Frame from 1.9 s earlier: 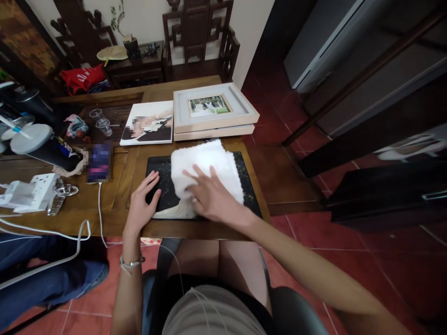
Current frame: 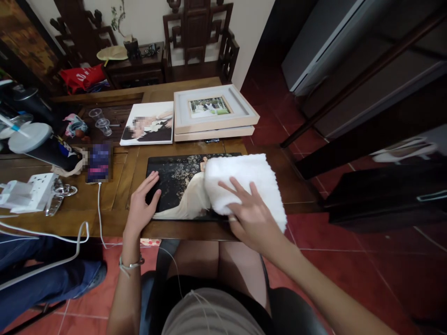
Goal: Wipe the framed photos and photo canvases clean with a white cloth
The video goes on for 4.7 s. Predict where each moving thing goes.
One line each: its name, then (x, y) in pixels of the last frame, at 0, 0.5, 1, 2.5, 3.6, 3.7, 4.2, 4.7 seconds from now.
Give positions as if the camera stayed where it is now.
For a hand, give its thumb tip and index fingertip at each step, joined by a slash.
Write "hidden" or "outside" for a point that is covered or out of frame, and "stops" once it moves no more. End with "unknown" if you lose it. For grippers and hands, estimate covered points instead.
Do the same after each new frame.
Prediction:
white folded cloth: (244, 189) (194, 212) (202, 160) (234, 157) (246, 192) (244, 215) (233, 152) (237, 218)
left hand: (162, 189)/(162, 175) (139, 184)/(146, 170) (166, 195)/(166, 179) stops
right hand: (232, 216)/(220, 216) (202, 251)/(189, 255) (191, 173)/(178, 174) (229, 181)/(219, 182) (240, 228)/(233, 233) (245, 255)/(243, 265) (225, 173)/(215, 171) (237, 256)/(229, 261)

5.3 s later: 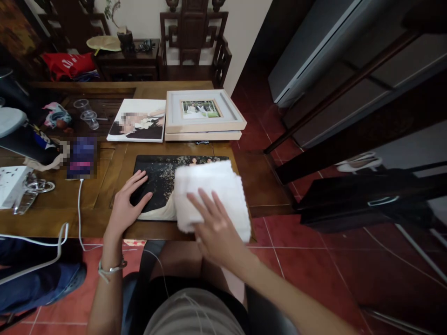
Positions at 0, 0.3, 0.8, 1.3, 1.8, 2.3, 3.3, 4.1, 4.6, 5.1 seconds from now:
white folded cloth: (212, 197) (208, 201) (198, 182) (194, 160) (189, 224) (183, 173) (168, 208) (172, 163) (227, 161) (222, 183)
left hand: (152, 193)/(150, 178) (152, 193)/(151, 177) (152, 194)/(151, 178) (149, 192)/(151, 178) (145, 189)/(150, 175) (139, 187)/(144, 172) (122, 186)/(131, 167) (148, 192)/(150, 177) stops
right hand: (198, 233)/(189, 230) (203, 231)/(190, 230) (182, 212)/(174, 208) (182, 182)/(175, 178) (177, 265)/(168, 258) (168, 201)/(162, 195) (159, 249)/(151, 244) (157, 176)/(148, 174) (221, 185)/(213, 190) (221, 205)/(219, 211)

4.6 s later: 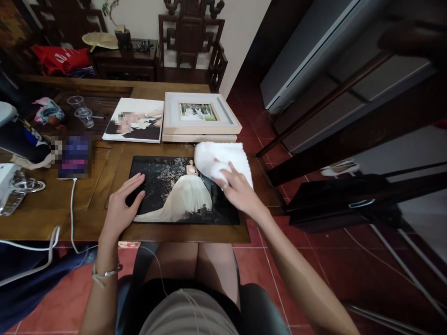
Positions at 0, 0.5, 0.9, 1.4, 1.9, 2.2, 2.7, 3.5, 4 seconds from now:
white folded cloth: (224, 164) (219, 185) (218, 175) (216, 177) (221, 206) (218, 187) (222, 196) (218, 171) (221, 179)
right hand: (218, 187)/(210, 192) (219, 207)/(216, 212) (212, 200)/(208, 204) (218, 195)/(214, 200) (221, 241)/(218, 249) (223, 208)/(220, 215) (219, 230)/(214, 237) (216, 200)/(209, 202) (234, 206)/(219, 208)

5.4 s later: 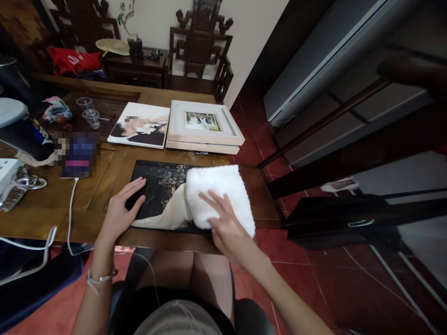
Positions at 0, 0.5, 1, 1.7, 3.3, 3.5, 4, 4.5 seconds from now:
white folded cloth: (219, 197) (216, 177) (213, 236) (186, 223) hidden (195, 168) (221, 226) (221, 167)
right hand: (219, 230)/(207, 235) (215, 204)/(201, 201) (222, 273)/(201, 275) (176, 259)/(167, 261) unknown

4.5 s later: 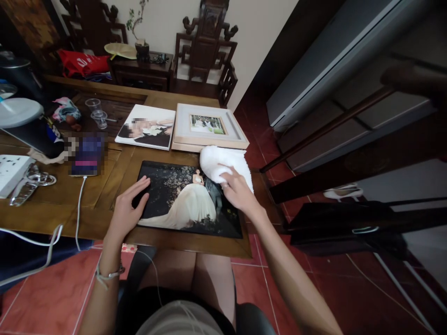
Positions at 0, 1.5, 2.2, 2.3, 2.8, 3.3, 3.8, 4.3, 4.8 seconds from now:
white folded cloth: (226, 168) (227, 187) (230, 218) (227, 192) (234, 213) (228, 170) (233, 237) (228, 180) (226, 200)
right hand: (223, 186)/(214, 187) (233, 212)/(223, 215) (242, 247)/(234, 255) (237, 217)/(230, 222) (234, 247)/(231, 256) (224, 191)/(215, 191) (243, 275)/(232, 280) (218, 205)/(212, 207) (236, 228)/(229, 234)

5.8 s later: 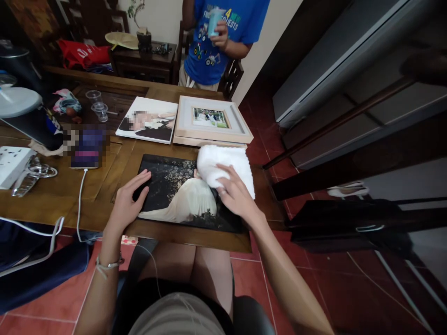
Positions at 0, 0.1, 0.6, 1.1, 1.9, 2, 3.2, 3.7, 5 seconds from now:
white folded cloth: (226, 169) (227, 164) (214, 223) (226, 180) (214, 179) (210, 191) (202, 180) (171, 201) (230, 198)
left hand: (150, 187)/(154, 176) (149, 187)/(154, 175) (150, 187)/(154, 175) (149, 187)/(154, 175) (149, 187)/(153, 175) (149, 187)/(153, 175) (149, 187)/(154, 175) (121, 187)/(136, 163) (148, 185)/(152, 176)
right hand: (218, 190)/(210, 191) (216, 185)/(209, 185) (220, 256)/(214, 264) (216, 203)/(209, 204) (200, 203)/(191, 199) (196, 220)/(186, 214) (206, 201)/(198, 206) (168, 239)/(159, 239) (222, 226)/(219, 235)

